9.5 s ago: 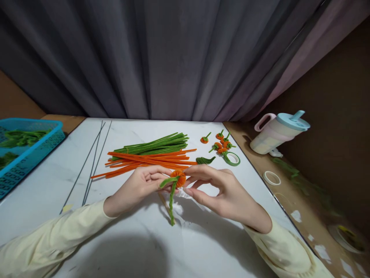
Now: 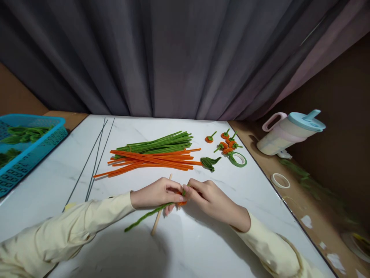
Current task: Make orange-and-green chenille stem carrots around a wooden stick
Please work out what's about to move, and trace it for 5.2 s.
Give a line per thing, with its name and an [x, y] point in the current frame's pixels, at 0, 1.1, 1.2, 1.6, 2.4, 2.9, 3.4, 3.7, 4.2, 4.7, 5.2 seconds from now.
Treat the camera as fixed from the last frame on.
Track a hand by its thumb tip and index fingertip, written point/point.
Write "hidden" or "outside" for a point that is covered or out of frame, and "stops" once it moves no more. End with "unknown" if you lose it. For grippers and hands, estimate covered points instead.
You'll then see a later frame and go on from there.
orange chenille carrot with long green stem: [180, 202] [181, 174] [181, 174] [183, 177] [182, 178] [184, 182] [184, 183] [183, 183] [183, 178] [181, 182] [178, 183]
left hand: [188, 200]/[185, 204] [180, 176]/[184, 168] [180, 177]/[184, 166] [177, 178]/[183, 171] [183, 181]/[181, 180] [182, 179]/[183, 181] [185, 184]/[181, 185] [185, 186]/[182, 187] [183, 178]/[183, 179] [183, 181]/[181, 179] [176, 184]/[178, 181]
right hand: [186, 187]/[193, 197] [183, 179]/[180, 197] [181, 185]/[178, 200] [188, 187]/[188, 197] [190, 174]/[191, 178] [188, 180]/[184, 182] [186, 184]/[190, 194] [186, 183]/[191, 193] [190, 179]/[186, 180] [184, 186]/[183, 192] [181, 190]/[180, 195]

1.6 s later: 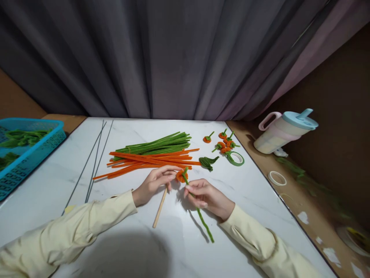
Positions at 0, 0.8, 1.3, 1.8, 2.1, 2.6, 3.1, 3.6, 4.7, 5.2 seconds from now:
orange chenille carrot with long green stem: [182, 177] [181, 178] [183, 182] [182, 183] [182, 183] [182, 178] [180, 182] [177, 183] [177, 179] [179, 179]
left hand: [176, 178]/[182, 171] [182, 181]/[180, 180] [181, 179]/[182, 181] [183, 184]/[180, 185] [184, 185]/[181, 187] [182, 178]/[182, 179] [182, 180]/[180, 179] [175, 184]/[177, 181] [180, 178]/[178, 176] [179, 173]/[178, 175]
right hand: [186, 186]/[187, 197] [189, 173]/[190, 178] [187, 180]/[183, 181] [185, 183]/[189, 193] [185, 183]/[189, 193] [189, 179]/[185, 180] [183, 185]/[182, 192] [180, 189]/[179, 195] [181, 181]/[181, 185] [184, 182]/[181, 181]

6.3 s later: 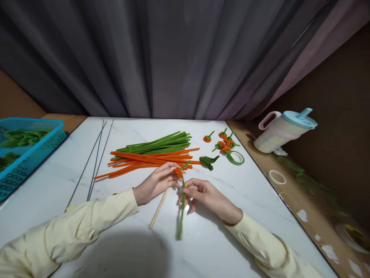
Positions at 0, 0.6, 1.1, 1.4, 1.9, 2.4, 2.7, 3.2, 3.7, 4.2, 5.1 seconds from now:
orange chenille carrot with long green stem: [179, 173] [174, 179] [173, 192] [165, 197] [132, 186] [136, 192] [161, 196] [175, 201] [178, 192] [175, 190] [173, 194]
wooden stick: [161, 203] [161, 203] [161, 203] [161, 203] [162, 195] [173, 190] [193, 194] [207, 190] [203, 188] [207, 188] [192, 217]
left hand: [177, 168]/[179, 169] [180, 186]/[182, 180] [184, 190]/[183, 185] [178, 189]/[177, 184] [139, 177]/[139, 172] [144, 183]/[145, 180] [170, 186]/[171, 187] [177, 191]/[184, 196] [180, 197]/[183, 187] [178, 196]/[176, 188] [176, 201]/[175, 191]
right hand: [182, 189]/[183, 193] [193, 197]/[192, 204] [196, 192]/[194, 194] [197, 186]/[191, 186] [164, 203]/[165, 201] [175, 193]/[170, 195] [188, 189]/[178, 183] [199, 183]/[187, 185] [198, 180]/[187, 183] [200, 185]/[195, 181] [179, 198]/[176, 183]

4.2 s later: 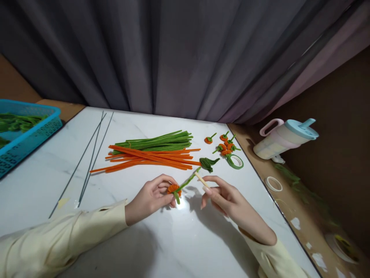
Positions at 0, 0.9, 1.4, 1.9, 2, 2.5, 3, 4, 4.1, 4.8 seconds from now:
orange chenille carrot with long green stem: [175, 190] [172, 194] [173, 194] [173, 197] [175, 200] [179, 197] [179, 195] [175, 187] stops
wooden stick: [212, 192] [193, 221] [195, 226] [192, 215] [191, 212] [187, 199] [185, 194] [180, 199] stops
left hand: [178, 196]/[176, 188] [175, 201]/[175, 191] [178, 201]/[176, 189] [180, 205]/[177, 199] [180, 206]/[177, 201] [174, 190]/[183, 191] [179, 194]/[184, 190] [178, 188]/[186, 184] stops
right hand: [202, 187]/[195, 182] [180, 199]/[176, 183] [177, 206]/[173, 188] [187, 213]/[174, 217] [195, 216]/[176, 214] [206, 206]/[183, 204] [200, 204]/[179, 201] [178, 198]/[175, 200] [179, 197]/[176, 202] [189, 200]/[182, 206]

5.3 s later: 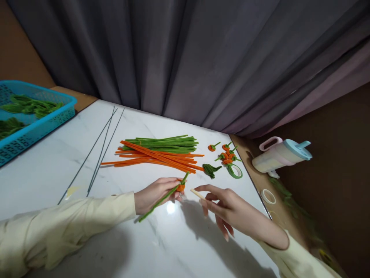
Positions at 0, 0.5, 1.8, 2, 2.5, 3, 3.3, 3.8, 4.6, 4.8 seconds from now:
orange chenille carrot with long green stem: [180, 188] [181, 193] [181, 188] [181, 188] [181, 187] [181, 185] [180, 182] [182, 187] [185, 194] [186, 197]
wooden stick: [203, 199] [195, 193] [196, 195] [196, 196] [194, 193] [192, 193] [195, 189] [193, 190] [205, 199] [205, 199]
left hand: [184, 182]/[189, 185] [182, 188]/[191, 191] [183, 181]/[192, 186] [183, 183]/[190, 188] [185, 184]/[192, 188] [185, 186]/[189, 189] [184, 182]/[187, 184] [184, 183]/[187, 185] [185, 191]/[187, 193] [185, 192]/[189, 196]
right hand: [200, 198]/[193, 196] [200, 194]/[194, 193] [195, 196]/[189, 202] [193, 195]/[186, 198] [195, 196]/[197, 209] [195, 196]/[195, 206] [196, 194]/[189, 186] [195, 193]/[189, 187] [186, 178]/[185, 174] [200, 184]/[196, 186]

